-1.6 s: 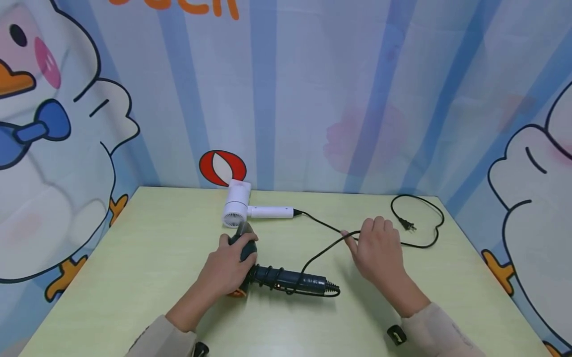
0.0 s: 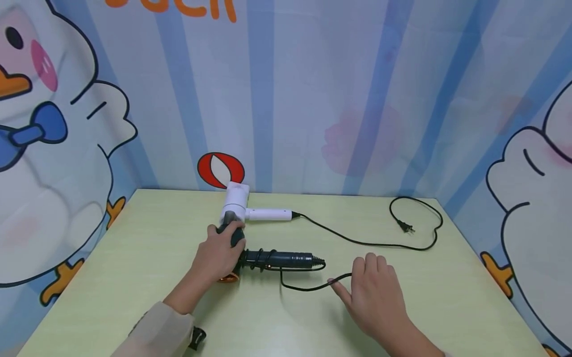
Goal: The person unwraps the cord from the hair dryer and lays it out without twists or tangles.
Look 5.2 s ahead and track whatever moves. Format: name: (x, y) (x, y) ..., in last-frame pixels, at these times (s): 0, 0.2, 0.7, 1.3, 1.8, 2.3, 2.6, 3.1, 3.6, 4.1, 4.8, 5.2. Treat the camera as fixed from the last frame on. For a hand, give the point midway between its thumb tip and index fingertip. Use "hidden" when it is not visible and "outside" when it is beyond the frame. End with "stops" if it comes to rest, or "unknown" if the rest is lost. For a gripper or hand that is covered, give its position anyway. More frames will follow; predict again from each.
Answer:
black power cord of the dark hair dryer: (313, 289) (313, 290) (312, 291) (313, 286) (318, 271) (324, 262) (326, 254) (326, 245) (317, 236) (318, 234) (322, 243) (324, 249)
right hand: (341, 275) (340, 275) (339, 282) (343, 281) (350, 265) (353, 256) (353, 251) (352, 245) (351, 232) (351, 228) (350, 238) (349, 241)

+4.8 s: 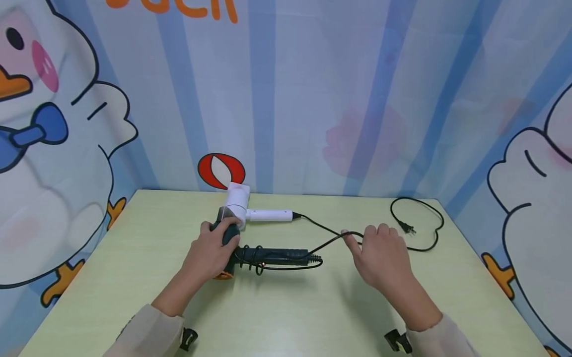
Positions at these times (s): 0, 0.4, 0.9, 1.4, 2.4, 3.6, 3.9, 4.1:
black power cord of the dark hair dryer: (324, 245) (325, 251) (309, 285) (309, 294) (305, 304) (318, 266) (321, 255) (321, 250)
right hand: (352, 240) (350, 243) (347, 263) (351, 273) (347, 285) (349, 252) (350, 244) (350, 239)

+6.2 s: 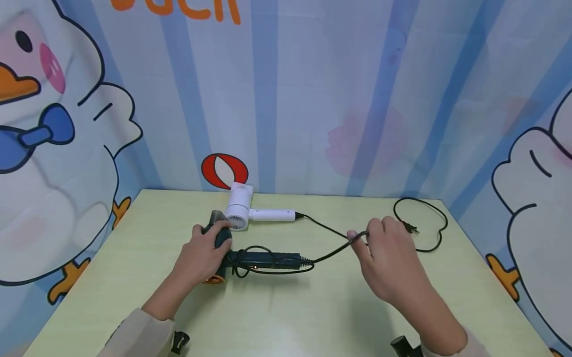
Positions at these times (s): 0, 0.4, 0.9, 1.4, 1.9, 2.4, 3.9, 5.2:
black power cord of the dark hair dryer: (320, 259) (320, 269) (315, 290) (311, 308) (310, 313) (313, 309) (336, 289) (328, 289)
right hand: (354, 236) (358, 242) (358, 262) (358, 282) (374, 294) (380, 292) (417, 287) (343, 237)

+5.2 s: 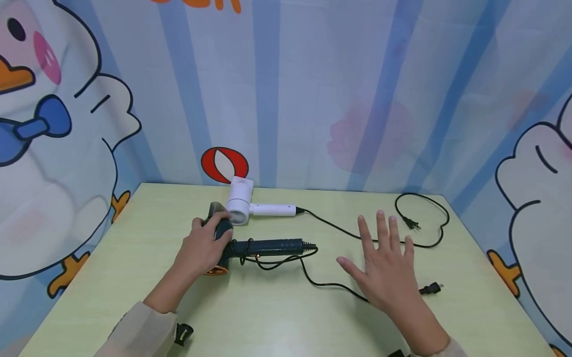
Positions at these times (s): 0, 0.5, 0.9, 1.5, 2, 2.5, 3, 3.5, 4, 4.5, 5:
black power cord of the dark hair dryer: (336, 285) (336, 285) (336, 285) (319, 287) (319, 287) (331, 267) (337, 261) (338, 242) (338, 239) (338, 237) (337, 230)
right hand: (345, 233) (325, 234) (318, 242) (318, 276) (317, 276) (330, 267) (338, 263) (345, 252) (343, 249) (343, 247) (346, 236)

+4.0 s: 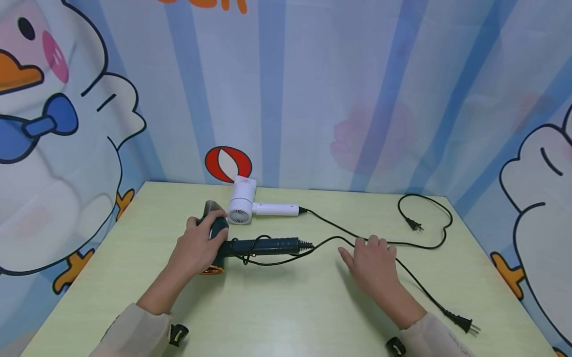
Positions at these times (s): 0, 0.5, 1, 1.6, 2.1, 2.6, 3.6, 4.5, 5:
black power cord of the dark hair dryer: (341, 238) (342, 236) (340, 228) (337, 224) (336, 222) (336, 225) (335, 261) (326, 285) (320, 297)
right hand: (345, 249) (346, 247) (349, 236) (348, 227) (350, 218) (356, 210) (354, 240) (340, 260) (333, 276)

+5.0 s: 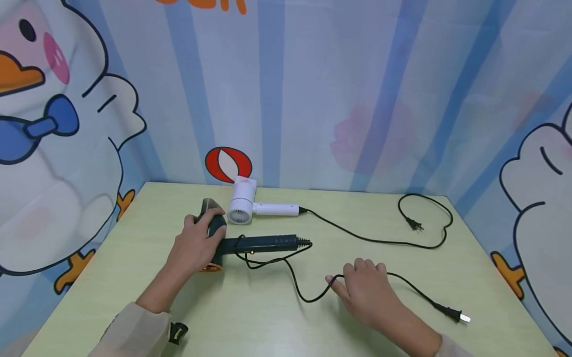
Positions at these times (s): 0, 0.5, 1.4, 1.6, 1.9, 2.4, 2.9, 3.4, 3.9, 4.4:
dark teal hair dryer: (233, 245) (234, 244) (234, 242) (233, 241) (233, 241) (235, 243) (238, 253) (240, 259) stops
black power cord of the dark hair dryer: (320, 297) (320, 301) (321, 291) (321, 279) (324, 265) (325, 260) (328, 247) (328, 240) (328, 232) (327, 232)
left hand: (228, 216) (228, 215) (228, 213) (227, 212) (227, 212) (229, 213) (233, 222) (236, 228) stops
right hand: (333, 276) (334, 281) (337, 271) (340, 260) (341, 250) (342, 246) (341, 236) (347, 212) (349, 204) (348, 205)

